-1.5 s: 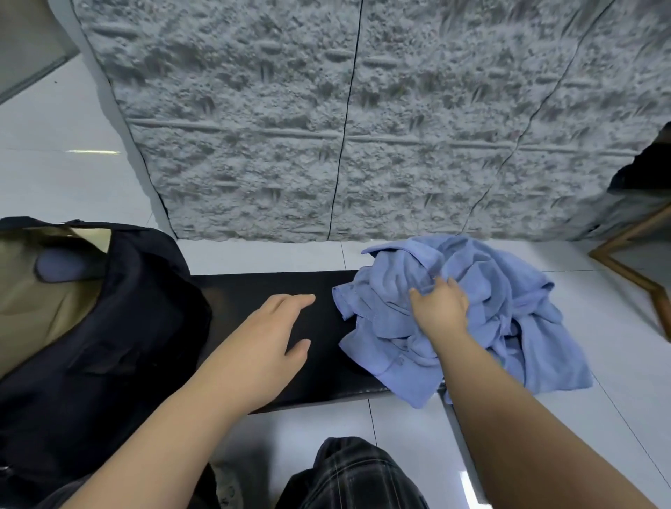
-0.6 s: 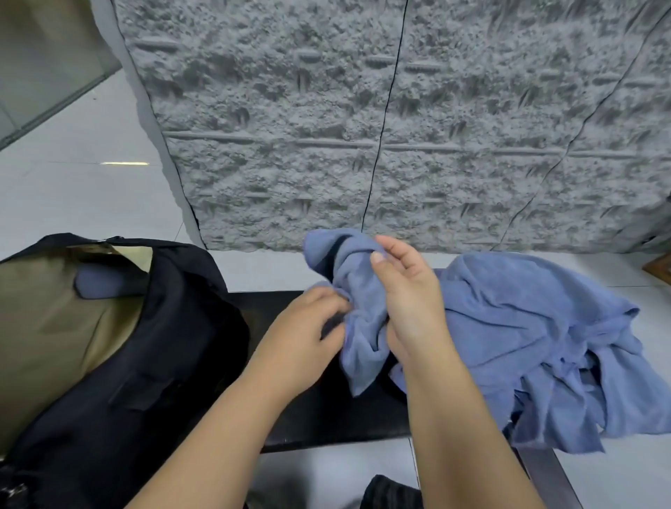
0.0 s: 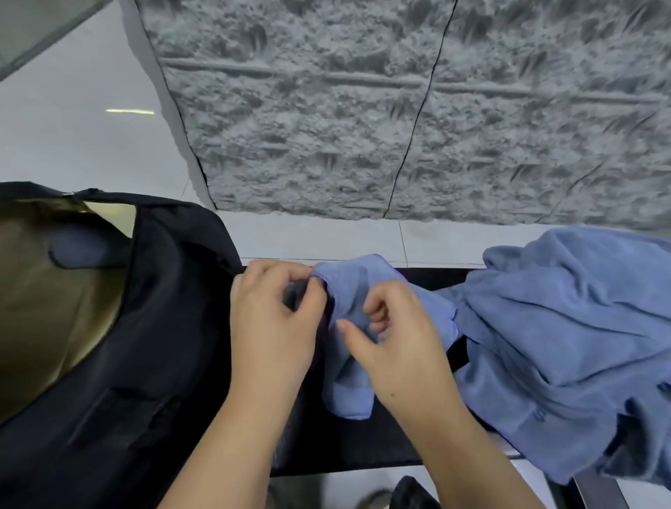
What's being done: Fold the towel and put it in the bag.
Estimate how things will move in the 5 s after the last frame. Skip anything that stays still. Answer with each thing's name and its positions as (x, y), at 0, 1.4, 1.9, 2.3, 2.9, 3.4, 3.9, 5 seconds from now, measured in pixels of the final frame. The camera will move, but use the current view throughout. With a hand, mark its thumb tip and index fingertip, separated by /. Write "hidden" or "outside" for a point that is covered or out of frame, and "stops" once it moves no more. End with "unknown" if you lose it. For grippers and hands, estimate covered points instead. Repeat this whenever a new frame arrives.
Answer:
blue towel: (354, 320) (347, 308) (354, 298) (374, 306) (357, 305) (357, 315) (355, 326) (350, 328)
left hand: (314, 277)/(324, 281) (318, 276)/(312, 309) (304, 322)/(314, 302) (310, 274)/(310, 286) (354, 315)/(360, 303) (311, 284)/(330, 308) (343, 303)/(318, 246) (337, 292)/(337, 294)
right hand: (333, 320)/(360, 313) (370, 268)/(372, 303) (387, 259)/(364, 273) (449, 254)/(413, 255) (332, 300)/(340, 292) (389, 281)/(396, 289) (338, 286)/(348, 308) (341, 292)/(331, 283)

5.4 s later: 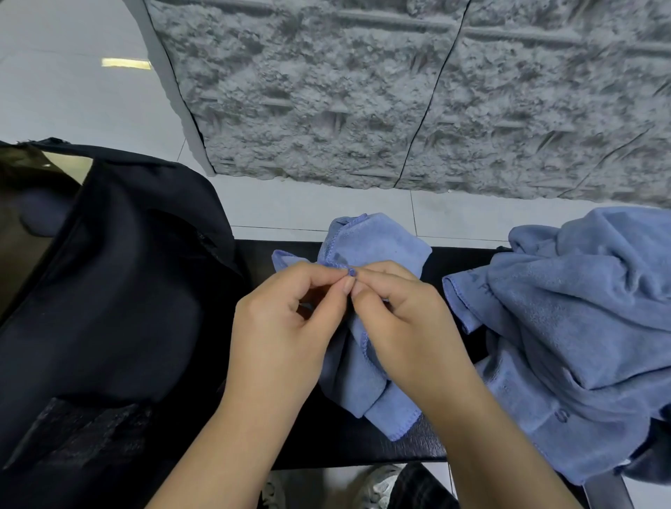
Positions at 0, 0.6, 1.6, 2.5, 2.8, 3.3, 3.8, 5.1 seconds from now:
blue towel: (360, 325) (359, 329) (406, 360) (465, 440) (467, 469) outside (438, 446) (386, 425)
left hand: (349, 281)/(360, 274) (348, 289)/(362, 287) (279, 321)/(285, 318) (177, 258)/(209, 267) (160, 318)/(165, 322) outside outside/(63, 234) (279, 278)/(282, 278)
right hand: (350, 284)/(325, 299) (340, 286)/(321, 273) (484, 242)/(473, 252) outside outside outside outside (507, 282)/(530, 338)

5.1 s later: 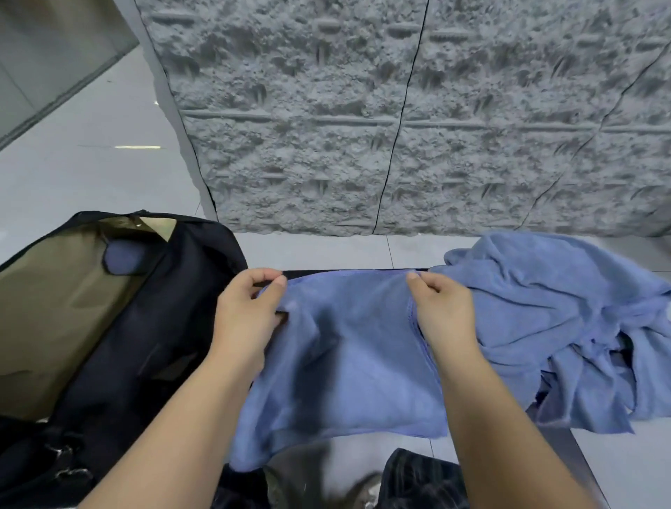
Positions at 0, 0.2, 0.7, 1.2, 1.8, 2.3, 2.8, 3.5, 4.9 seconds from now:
blue towel: (346, 357) (349, 364) (335, 373) (331, 367) (356, 357) (339, 356) (316, 369) (339, 363) (327, 341)
left hand: (281, 277)/(283, 275) (330, 298)/(337, 300) (330, 313)/(334, 310) (330, 308)/(329, 318) (313, 315)/(307, 290) (310, 289)/(322, 278) (307, 317)/(308, 310) (287, 292)/(279, 295) (317, 355)/(296, 327)
right hand: (411, 273)/(420, 299) (363, 287)/(360, 304) (336, 312)/(328, 311) (334, 317)/(328, 317) (386, 280)/(387, 284) (386, 297)/(366, 304) (376, 293)/(370, 300) (384, 277)/(380, 284) (369, 379)/(377, 376)

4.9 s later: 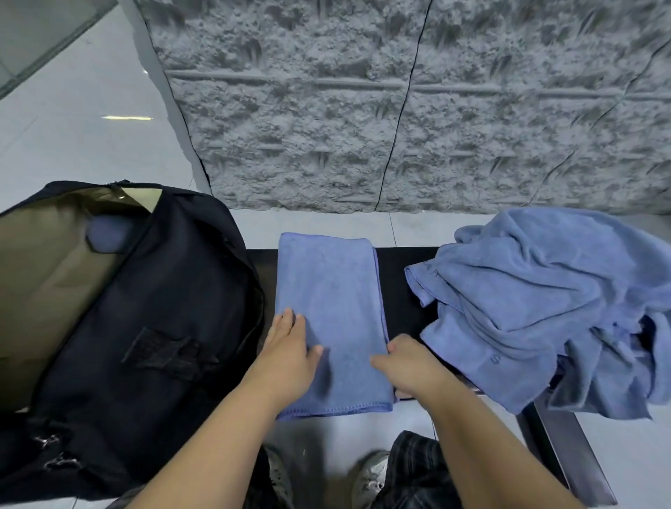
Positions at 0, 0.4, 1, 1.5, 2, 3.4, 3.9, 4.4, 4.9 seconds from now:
blue towel: (331, 323) (331, 325) (333, 324) (331, 322) (328, 310) (329, 302) (329, 300) (329, 294) (331, 307)
left hand: (320, 338)/(297, 308) (290, 374)/(281, 338) (284, 346)/(277, 358) (286, 342)/(274, 347) (306, 362)/(308, 357) (325, 363)/(327, 359) (319, 360)/(320, 352) (318, 354)/(309, 336) (310, 334)/(296, 358)
right hand: (376, 363)/(386, 361) (393, 383)/(388, 382) (398, 377)/(402, 374) (376, 335)/(390, 346) (332, 411)/(340, 366) (363, 340)/(378, 340) (338, 362)/(339, 342) (364, 332)/(365, 328) (377, 338)/(379, 344)

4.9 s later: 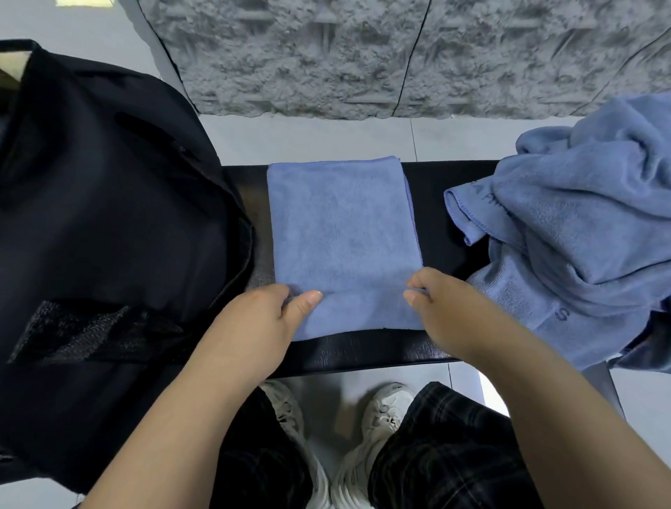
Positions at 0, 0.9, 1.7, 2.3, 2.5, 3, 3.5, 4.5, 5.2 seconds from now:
blue towel: (344, 249) (342, 248) (340, 266) (342, 252) (344, 263) (343, 283) (341, 277) (336, 276) (310, 218)
left hand: (316, 286)/(299, 316) (329, 314)/(336, 297) (330, 290)/(348, 279) (319, 306)/(328, 259) (316, 292)/(327, 256) (310, 275)/(318, 275) (327, 320)/(315, 268) (300, 260)/(294, 248) (299, 232)/(315, 213)
right hand: (405, 288)/(407, 295) (365, 317)/(349, 294) (349, 338)/(347, 285) (363, 282)/(378, 247) (368, 282)/(384, 276) (364, 316)/(381, 271) (379, 282)/(390, 260) (354, 316)/(351, 259) (306, 243)/(307, 237)

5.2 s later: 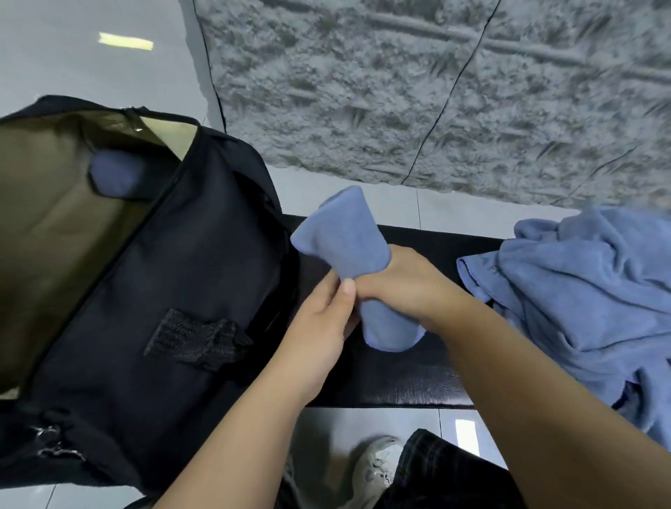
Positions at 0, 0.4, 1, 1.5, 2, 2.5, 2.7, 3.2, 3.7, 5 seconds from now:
blue towel: (360, 268) (357, 257) (199, 158) (134, 55) (93, 167) (202, 194) (205, 201) (201, 200) (207, 197) (194, 194)
left hand: (354, 278)/(362, 264) (333, 257)/(365, 253) (160, 162)/(144, 162) (6, 168)/outside outside outside outside outside outside (10, 204)/outside
right hand: (353, 287)/(354, 283) (337, 285)/(323, 265) (155, 188)/(163, 167) outside/(124, 39) (144, 193)/(114, 162) (129, 223)/(137, 179) (129, 227)/(147, 180) (122, 202)/(117, 174) (132, 212)/(133, 185) (110, 208)/(98, 149)

